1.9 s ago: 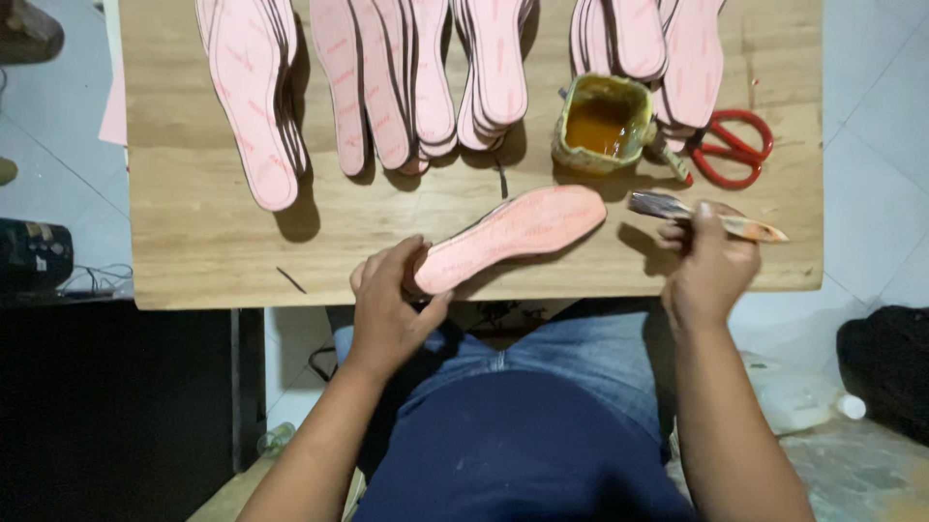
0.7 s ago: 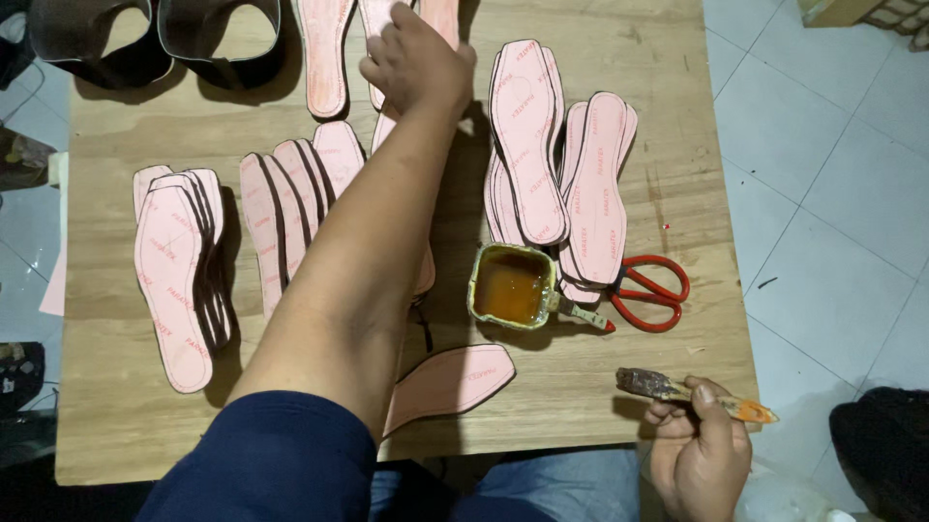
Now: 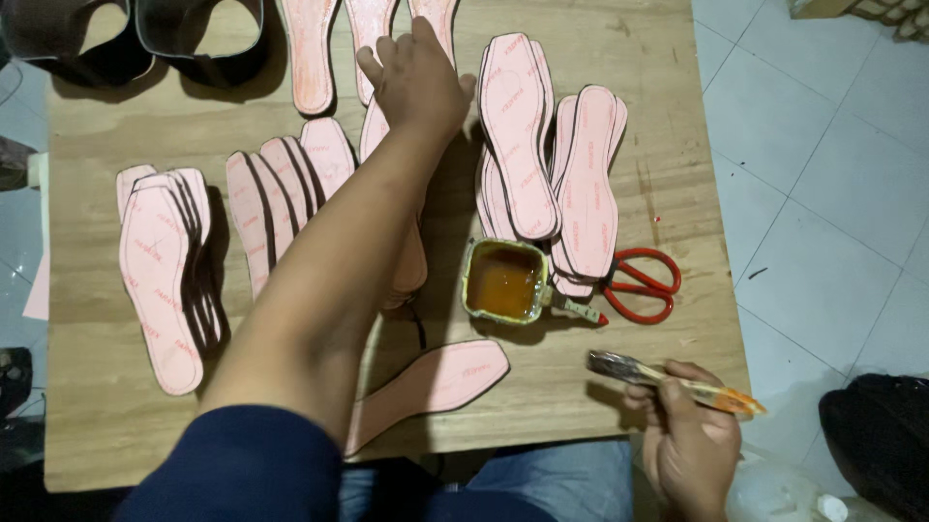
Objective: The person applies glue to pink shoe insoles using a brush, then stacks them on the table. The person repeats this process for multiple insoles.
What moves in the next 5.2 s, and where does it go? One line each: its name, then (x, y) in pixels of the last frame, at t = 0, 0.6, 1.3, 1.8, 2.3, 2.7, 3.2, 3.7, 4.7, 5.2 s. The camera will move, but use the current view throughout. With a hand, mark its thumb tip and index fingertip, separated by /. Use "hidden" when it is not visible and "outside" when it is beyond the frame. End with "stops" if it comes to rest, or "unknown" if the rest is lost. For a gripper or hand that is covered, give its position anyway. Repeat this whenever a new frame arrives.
glue brush with orange handle: (674, 383) (541, 269) (586, 357) (583, 358) (553, 351) (479, 354) (571, 379) (546, 400) (545, 383) (493, 355)
left hand: (470, 84)/(417, 25) (376, 447)/(349, 402) (381, 447)/(358, 401) (381, 446)/(362, 404) (380, 446)/(366, 410) (381, 449)/(365, 413) (382, 450)/(367, 412) (381, 449)/(365, 413) (384, 450)/(365, 415) (367, 458)/(356, 422)
right hand: (672, 384)/(667, 366) (517, 279)/(531, 262) (574, 349)/(577, 346) (568, 353)/(578, 351) (538, 348)/(550, 344) (476, 354)/(479, 346) (559, 375)/(568, 367) (530, 399)/(544, 395) (528, 379)/(533, 381) (481, 355)/(484, 350)

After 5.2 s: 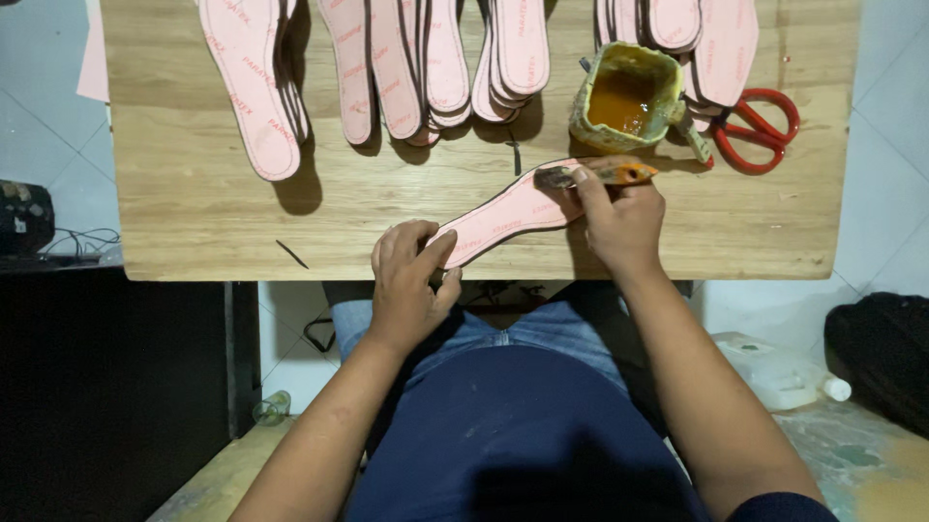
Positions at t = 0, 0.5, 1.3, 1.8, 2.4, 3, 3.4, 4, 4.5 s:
glue brush with orange handle: (595, 175) (509, 213) (453, 213) (448, 254) (495, 238) (588, 245) (622, 223) (592, 204) (518, 221)
left hand: (456, 274)/(449, 236) (444, 279)/(392, 232) (436, 260)/(384, 206) (399, 265)/(372, 207) (443, 262)/(401, 194) (451, 261)/(422, 195) (455, 260)/(430, 195) stops
right hand: (585, 173)/(584, 173) (493, 218)/(502, 211) (442, 224)/(447, 208) (441, 272)/(436, 250) (482, 243)/(490, 231) (567, 237)/(577, 235) (608, 217)/(614, 216) (568, 199)/(575, 203) (495, 220)/(508, 214)

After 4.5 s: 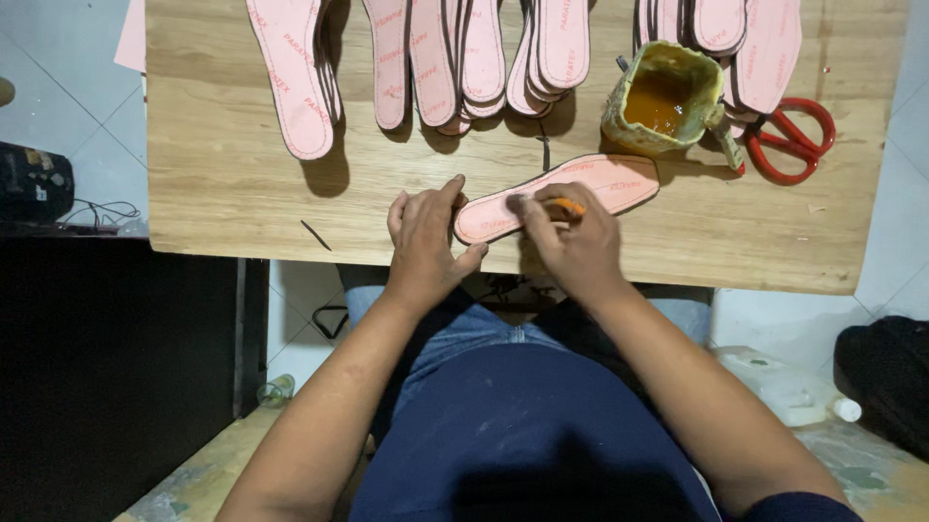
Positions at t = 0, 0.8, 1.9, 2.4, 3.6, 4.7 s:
glue brush with orange handle: (549, 207) (621, 181) (716, 206) (699, 188) (760, 224) (774, 238)
single pink insole: (555, 188) (555, 188) (555, 188) (541, 205) outside outside
left hand: (482, 251)/(458, 178) (483, 262)/(465, 201) (491, 251)/(475, 188) (472, 267)/(457, 206) outside outside
right hand: (525, 204)/(538, 200) (604, 181)/(617, 176) (700, 193)/(710, 190) (698, 181)/(710, 177) (778, 218)/(764, 216) (795, 233)/(776, 226)

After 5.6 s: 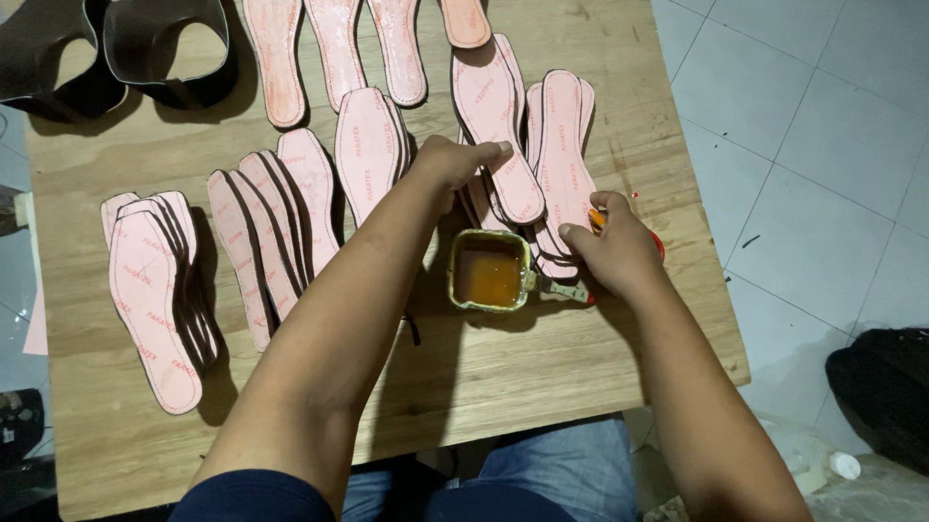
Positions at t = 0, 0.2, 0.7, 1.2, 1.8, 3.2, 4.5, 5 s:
glue brush with orange handle: (598, 220) (604, 223) (607, 223) (602, 222) (568, 185) (524, 433) (455, 442) (532, 392)
thick stack of pink insoles: (493, 130) (495, 129) (476, 123) (491, 137) (508, 151) (405, 336) (353, 335) (383, 391)
left hand: (511, 144)/(478, 167) (505, 141)/(474, 161) (467, 95)/(465, 129) (463, 109)/(485, 124) (479, 138)/(501, 155) (365, 485)/(345, 372) (365, 449)/(352, 395) (366, 443)/(350, 363)
right hand: (567, 232)/(600, 201) (571, 234)/(603, 200) (569, 234)/(602, 198) (565, 233)/(600, 198) (551, 205)/(589, 92) (466, 460)/(475, 387) (433, 502)/(425, 404) (517, 406)/(516, 343)

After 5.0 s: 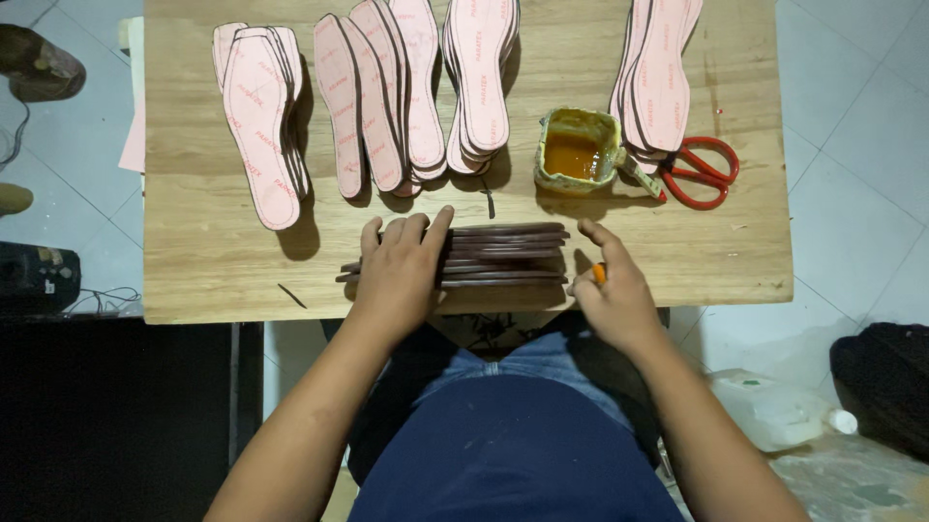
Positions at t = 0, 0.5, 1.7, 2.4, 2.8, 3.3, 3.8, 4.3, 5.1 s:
glue brush with orange handle: (598, 274) (550, 287) (630, 272) (700, 137) (686, 124) (679, 93) (679, 88) (735, 102) (604, 271)
thick stack of pink insoles: (457, 255) (447, 249) (478, 252) (481, 264) (402, 107) (380, 65) (362, 67) (350, 86) (350, 86)
thinner stack of pink insoles: (655, 65) (655, 65) (655, 65) (655, 65) (652, 59) (649, 55) (645, 54) (686, 21) (509, 268)
left hand: (441, 293)/(445, 209) (445, 287)/(447, 208) (449, 285)/(458, 218) (452, 294)/(455, 249) (385, 168)/(358, 129) (370, 74)/(372, 96) (349, 74)/(320, 34) (399, 214)/(342, 143) (430, 294)/(422, 234)
right hand: (583, 284)/(589, 229) (546, 304)/(551, 222) (583, 281)/(610, 227) (649, 112)/(678, 109) (630, 117)/(651, 120) (629, 116)/(641, 112) (626, 117)/(639, 115) (668, 130)/(714, 86) (578, 292)/(614, 213)

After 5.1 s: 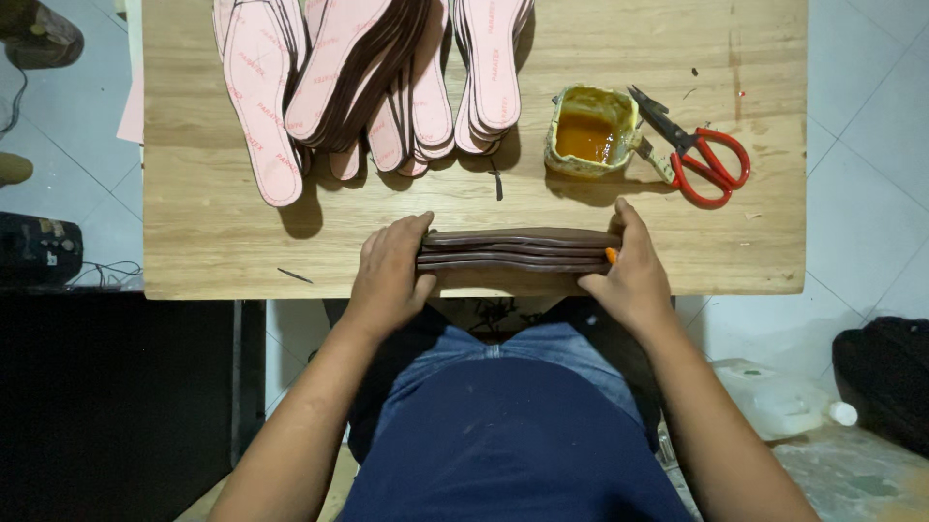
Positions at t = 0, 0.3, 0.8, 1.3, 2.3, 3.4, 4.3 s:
glue brush with orange handle: (611, 257) (610, 247) (576, 296) (602, 249) (637, 122) (655, 188) (630, 194)
thinner stack of pink insoles: (515, 251) (506, 242) (501, 263) (508, 231) (515, 226) stops
left hand: (434, 276)/(427, 214) (435, 260)/(421, 222) (440, 274)/(447, 219) (436, 266)/(440, 219) (488, 272)/(502, 233) (484, 268)/(502, 234) (485, 271)/(504, 240)
right hand: (584, 277)/(625, 198) (586, 267)/(588, 218) (545, 294)/(540, 223) (585, 255)/(609, 187) (616, 132)/(623, 119) (628, 194)/(644, 183) (622, 184)/(625, 186)

